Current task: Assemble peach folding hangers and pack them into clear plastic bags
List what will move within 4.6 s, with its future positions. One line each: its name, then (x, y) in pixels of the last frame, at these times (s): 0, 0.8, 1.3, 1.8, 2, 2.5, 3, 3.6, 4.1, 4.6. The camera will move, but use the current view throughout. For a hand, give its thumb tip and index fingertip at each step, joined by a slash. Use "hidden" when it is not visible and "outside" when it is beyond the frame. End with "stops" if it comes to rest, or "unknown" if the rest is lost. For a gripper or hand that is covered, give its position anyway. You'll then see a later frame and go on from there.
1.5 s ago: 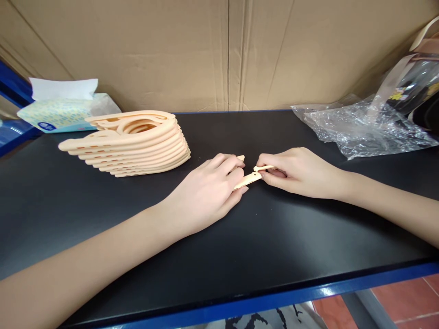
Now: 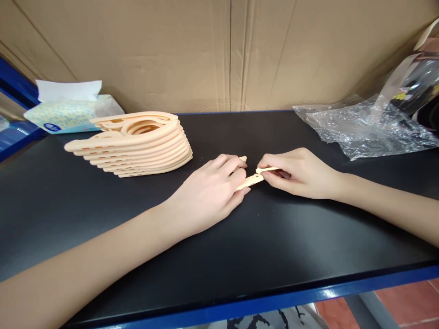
peach folding hanger body: (240, 186) (241, 185) (235, 180) (235, 186) (242, 198) (238, 193) (238, 191) (241, 193) (243, 202) (234, 195)
peach hanger hook piece: (269, 169) (272, 174) (274, 180) (274, 173) (277, 178) (277, 174) (278, 151) (287, 161) (287, 160) (283, 164)
left hand: (247, 188)/(244, 181) (252, 188)/(241, 182) (252, 196)/(239, 194) (271, 221)/(245, 213) (264, 213)/(248, 202) (261, 210)/(256, 189) (260, 204)/(253, 188) (257, 203)/(263, 179) (258, 195)/(266, 169) (245, 182)/(255, 173)
right hand: (263, 175)/(266, 180) (264, 184)/(266, 182) (265, 190)/(269, 185) (260, 173)/(254, 168) (260, 178)/(257, 177) (260, 181)/(258, 179) (267, 159)/(278, 151) (279, 138)/(270, 162) (273, 137)/(266, 159) (273, 146)/(267, 170)

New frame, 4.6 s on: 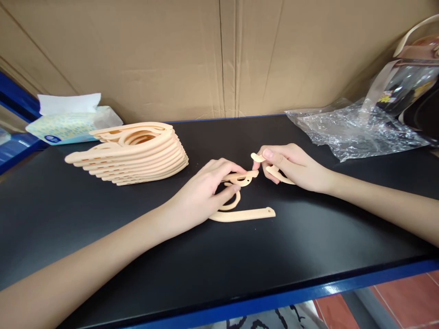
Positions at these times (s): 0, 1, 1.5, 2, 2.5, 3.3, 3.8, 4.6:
peach folding hanger body: (228, 200) (228, 182) (229, 182) (236, 181) (240, 184) (242, 187) (240, 184) (217, 192)
peach hanger hook piece: (272, 169) (254, 166) (255, 165) (265, 170) (267, 177) (267, 182) (262, 169) (260, 172)
left hand: (238, 186)/(247, 178) (240, 184)/(227, 191) (241, 182)/(228, 191) (242, 187)/(242, 185) (244, 191)/(247, 185) (245, 194)/(241, 195) (247, 196)/(236, 202) (225, 170)/(231, 179)
right hand: (261, 153)/(258, 174) (257, 166)/(260, 177) (258, 163)/(262, 175) (255, 175)/(268, 181) (256, 182)/(271, 183) (250, 193)/(264, 181) (258, 159)/(253, 157) (257, 166)/(247, 169)

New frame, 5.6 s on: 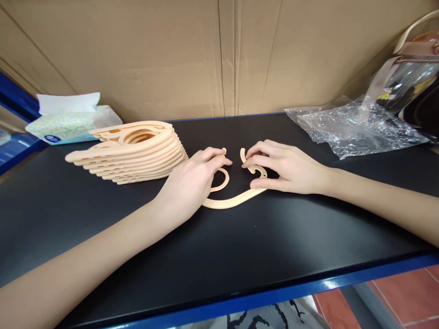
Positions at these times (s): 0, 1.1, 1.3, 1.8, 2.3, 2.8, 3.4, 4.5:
peach folding hanger body: (218, 187) (238, 182) (242, 181) (243, 179) (249, 179) (247, 179) (242, 179) (118, 125)
peach hanger hook piece: (255, 168) (244, 180) (248, 179) (251, 179) (257, 178) (252, 167) (248, 167) (124, 112)
left hand: (213, 169)/(229, 165) (216, 171)/(237, 169) (216, 175)/(241, 172) (226, 176)/(247, 170) (227, 180)/(247, 170) (245, 192)/(247, 168) (241, 196)/(240, 163) (110, 134)/(113, 88)
right hand: (250, 189)/(245, 172) (259, 173)/(243, 177) (261, 166)/(244, 174) (257, 163)/(248, 164) (257, 161)/(260, 165) (251, 180)/(247, 174) (251, 203)/(242, 166) (253, 155)/(251, 163)

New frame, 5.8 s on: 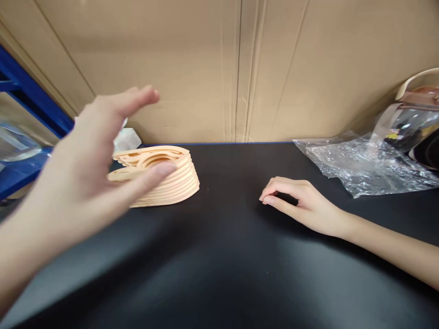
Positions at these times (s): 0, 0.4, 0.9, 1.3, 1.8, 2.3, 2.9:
clear plastic bag: (381, 173) (381, 173) (381, 173) (401, 170) (306, 178) (283, 191) (303, 205)
left hand: (172, 169)/(164, 100) (252, 222)/(249, 188) (254, 217)/(248, 187) unknown
right hand: (266, 200)/(264, 205) (265, 200)/(258, 195) (271, 201)/(264, 183) (322, 159)/(324, 146) (313, 207)/(292, 201) (301, 250)/(309, 247) outside/(327, 306)

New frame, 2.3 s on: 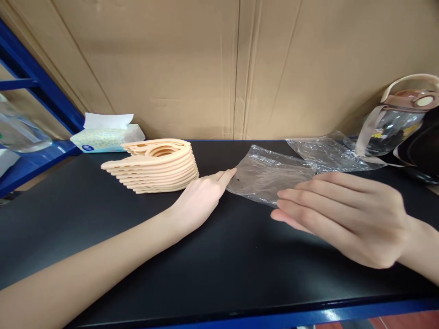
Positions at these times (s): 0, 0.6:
clear plastic bag: (271, 178) (286, 189)
right hand: (278, 218)/(284, 215) (333, 262)/(293, 253)

